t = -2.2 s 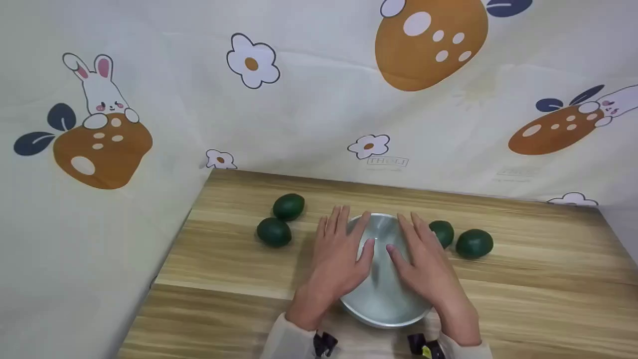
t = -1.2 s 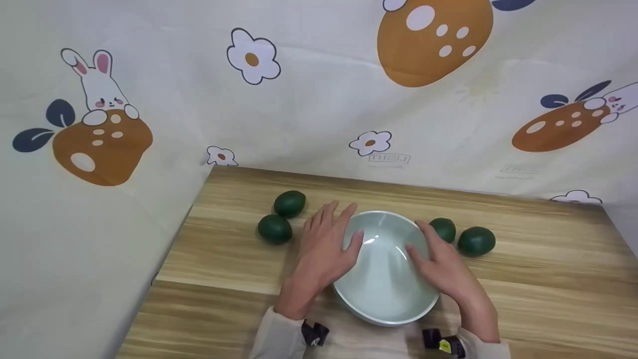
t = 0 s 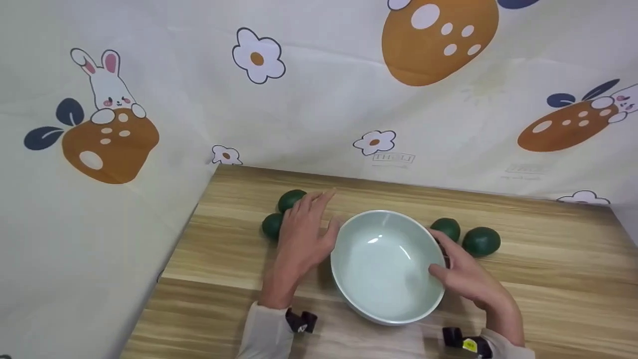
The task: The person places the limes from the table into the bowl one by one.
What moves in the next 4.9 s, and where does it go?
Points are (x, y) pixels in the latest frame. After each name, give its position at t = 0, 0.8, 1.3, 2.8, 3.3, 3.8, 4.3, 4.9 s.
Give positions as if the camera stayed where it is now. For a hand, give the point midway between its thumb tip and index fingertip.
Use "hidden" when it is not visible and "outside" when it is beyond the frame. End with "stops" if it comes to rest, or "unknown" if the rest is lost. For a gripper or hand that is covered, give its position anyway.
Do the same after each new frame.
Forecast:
left hand: (333, 207) (317, 209) (309, 206) (293, 212) (292, 214) (288, 219) (289, 226) (291, 227)

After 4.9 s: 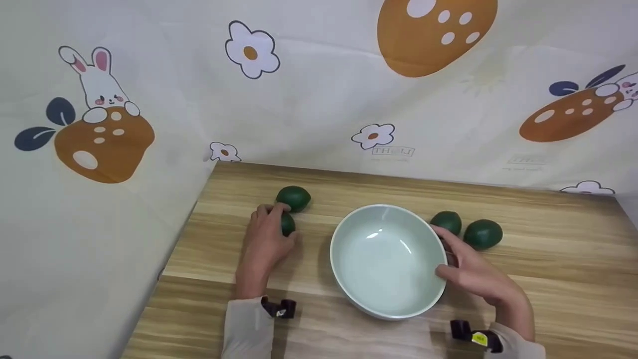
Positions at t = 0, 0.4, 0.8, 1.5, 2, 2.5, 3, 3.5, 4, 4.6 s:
dark green lime: (281, 223) (280, 224) (281, 222) (283, 216) (293, 212) (298, 210) (304, 209) (316, 210) (327, 213) (340, 216)
left hand: (290, 223) (289, 223) (288, 222) (290, 215) (301, 211) (306, 207) (311, 207) (322, 208) (335, 211) (349, 213)

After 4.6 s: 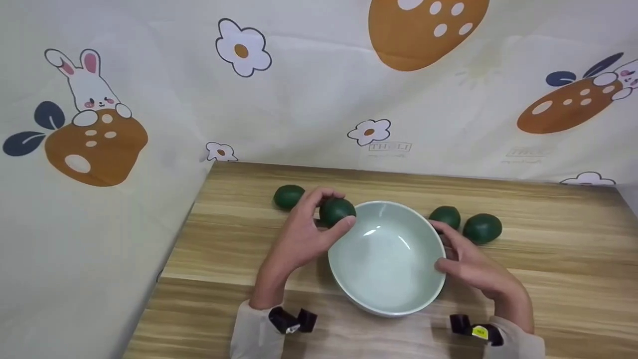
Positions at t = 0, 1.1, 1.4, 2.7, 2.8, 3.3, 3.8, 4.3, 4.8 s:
dark green lime: (337, 213) (358, 223) (361, 226) (378, 236) (379, 237) (385, 242) (385, 249) (391, 275) (391, 275)
left hand: (345, 211) (366, 222) (369, 225) (391, 238) (393, 239) (397, 244) (397, 243) (389, 235) (381, 229)

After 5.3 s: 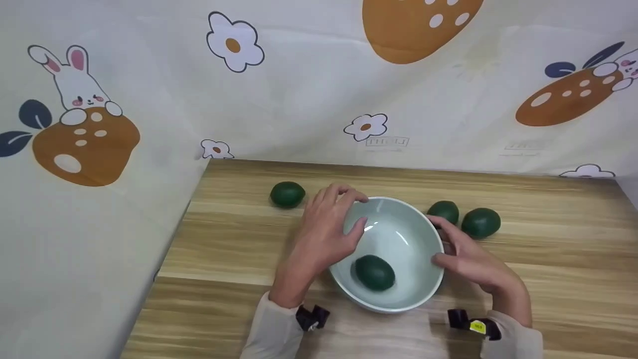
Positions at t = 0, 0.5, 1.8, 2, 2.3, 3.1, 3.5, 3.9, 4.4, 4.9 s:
left hand: (363, 213) (345, 202) (318, 193) (313, 193) (311, 193) (304, 197) (302, 198) (299, 197) (291, 199) (292, 198)

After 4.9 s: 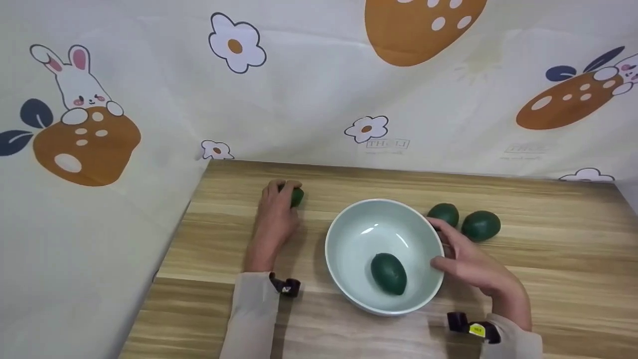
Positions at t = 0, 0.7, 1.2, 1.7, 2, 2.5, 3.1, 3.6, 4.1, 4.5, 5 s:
dark green lime: (289, 195) (289, 195) (288, 195) (288, 193) (286, 191) (284, 188) (288, 188) (292, 187) (297, 189) (300, 190) (305, 191)
left hand: (292, 200) (293, 199) (293, 196) (293, 193) (291, 192) (289, 188) (293, 186) (296, 187) (301, 187) (306, 189) (311, 190)

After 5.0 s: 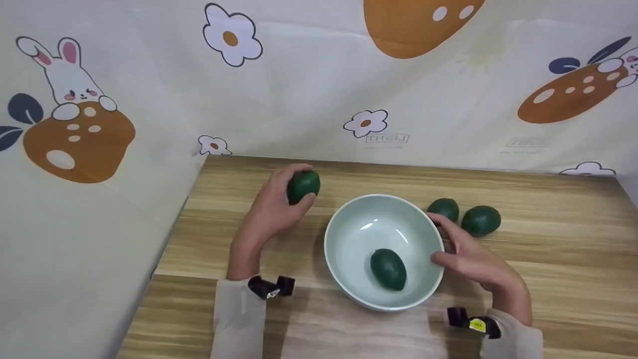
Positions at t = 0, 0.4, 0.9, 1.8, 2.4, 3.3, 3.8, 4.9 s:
dark green lime: (303, 186) (309, 187) (313, 189) (319, 191) (324, 192) (336, 195) (344, 199) (357, 205)
left hand: (309, 186) (314, 187) (318, 189) (325, 192) (330, 193) (342, 197) (350, 199) (365, 207)

